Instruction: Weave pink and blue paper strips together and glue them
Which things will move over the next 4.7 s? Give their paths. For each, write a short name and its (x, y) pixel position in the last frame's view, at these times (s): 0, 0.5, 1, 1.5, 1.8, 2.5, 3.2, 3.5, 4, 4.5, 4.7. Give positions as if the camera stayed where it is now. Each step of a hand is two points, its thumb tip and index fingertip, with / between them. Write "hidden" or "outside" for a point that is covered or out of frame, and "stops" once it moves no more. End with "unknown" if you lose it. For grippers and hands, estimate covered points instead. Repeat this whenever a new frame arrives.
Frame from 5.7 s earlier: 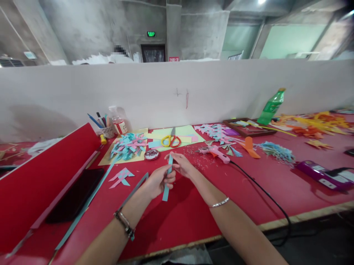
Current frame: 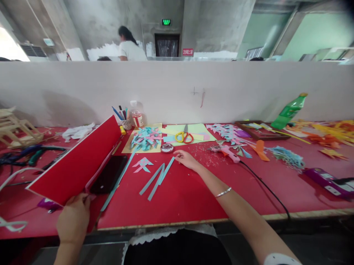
narrow pink paper strip: (98, 173) (96, 177) (93, 182) (132, 151) (177, 161) (181, 153) (182, 158) (183, 159) stops
right hand: (176, 158)/(173, 155) (177, 160)/(174, 159) (178, 160)/(174, 161) (177, 157)/(173, 149) (178, 156)/(172, 153) (189, 155)/(189, 158) (188, 159)/(188, 159) (186, 159)/(183, 159) (190, 154)/(188, 154) (192, 153)/(194, 153) (193, 153)/(194, 152)

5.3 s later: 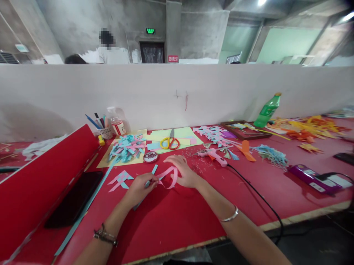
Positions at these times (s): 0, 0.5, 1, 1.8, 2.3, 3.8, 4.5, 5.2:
narrow pink paper strip: (171, 170) (170, 170) (163, 167) (162, 180) (159, 178) stops
left hand: (157, 181)/(158, 184) (155, 180)/(156, 181) (147, 173)/(147, 174) (158, 185)/(160, 185) (154, 175)/(157, 172) (155, 176)/(156, 182) (157, 177)/(155, 183) (158, 179)/(158, 184)
right hand: (174, 174)/(166, 164) (179, 175)/(168, 164) (171, 179)/(165, 165) (163, 185)/(162, 186) (164, 178)/(168, 184) (166, 178)/(169, 182) (164, 177)/(168, 180) (164, 178)/(164, 181)

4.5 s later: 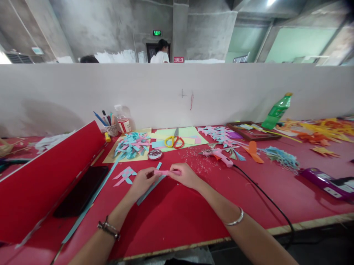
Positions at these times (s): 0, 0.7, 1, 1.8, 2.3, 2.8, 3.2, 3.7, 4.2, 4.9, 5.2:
narrow pink paper strip: (164, 173) (163, 174) (164, 173) (165, 173) (166, 169) (165, 168) (164, 163) (164, 161) (165, 162) (170, 166) (166, 173)
left hand: (161, 173)/(159, 179) (162, 175)/(162, 180) (161, 174)/(160, 177) (159, 172)/(158, 179) (157, 170)/(154, 177) (153, 167)/(150, 175) (150, 165)/(148, 173) (150, 165)/(147, 172) (148, 165)/(144, 173) (154, 168)/(156, 160) (163, 175)/(167, 174)
right hand: (168, 173)/(172, 177) (168, 174)/(167, 178) (168, 174)/(168, 177) (169, 173)/(170, 175) (172, 170)/(174, 173) (175, 166)/(176, 170) (178, 161)/(181, 166) (182, 155)/(183, 164) (184, 154)/(186, 166) (179, 158)/(182, 170) (173, 164)/(178, 176)

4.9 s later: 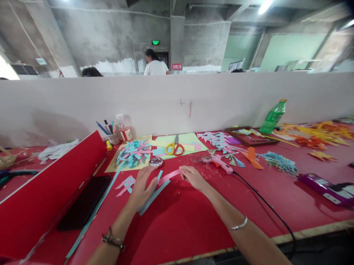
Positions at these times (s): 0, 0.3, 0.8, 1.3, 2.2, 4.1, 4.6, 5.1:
narrow pink paper strip: (171, 175) (167, 182) (168, 176) (163, 183) (166, 187) (156, 183) stops
left hand: (156, 178)/(158, 169) (165, 184)/(169, 183) (157, 180)/(157, 187) (150, 191)/(145, 202) (162, 207)/(167, 192) (146, 211)/(154, 197) stops
right hand: (179, 167)/(183, 179) (174, 174)/(179, 185) (179, 168)/(182, 179) (177, 171)/(181, 182) (171, 182)/(170, 186) (192, 147)/(192, 147) unknown

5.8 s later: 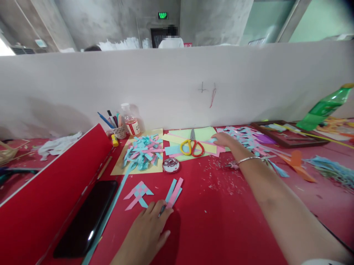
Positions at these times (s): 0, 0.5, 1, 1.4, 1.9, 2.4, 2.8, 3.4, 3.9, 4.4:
narrow pink paper strip: (175, 192) (175, 193) (174, 193) (173, 192) (173, 191) (175, 197) (173, 197) (155, 193) (158, 200) (177, 203)
wide light blue paper sheet: (191, 148) (191, 148) (192, 148) (206, 138) (233, 121) hidden hidden (222, 255) (210, 254) (213, 261)
left hand: (163, 229)/(173, 210) (163, 228)/(173, 211) (164, 220)/(172, 210) (165, 214)/(171, 212) (167, 211)/(171, 207) (166, 210)/(168, 201) (167, 207)/(163, 215) (146, 212)/(147, 212) (147, 217)/(147, 217) (169, 225)/(165, 202)
right hand: (216, 142)/(211, 139) (219, 141)/(218, 141) (217, 139)/(220, 142) (224, 130)/(225, 136) (257, 98)/(254, 102) outside unknown

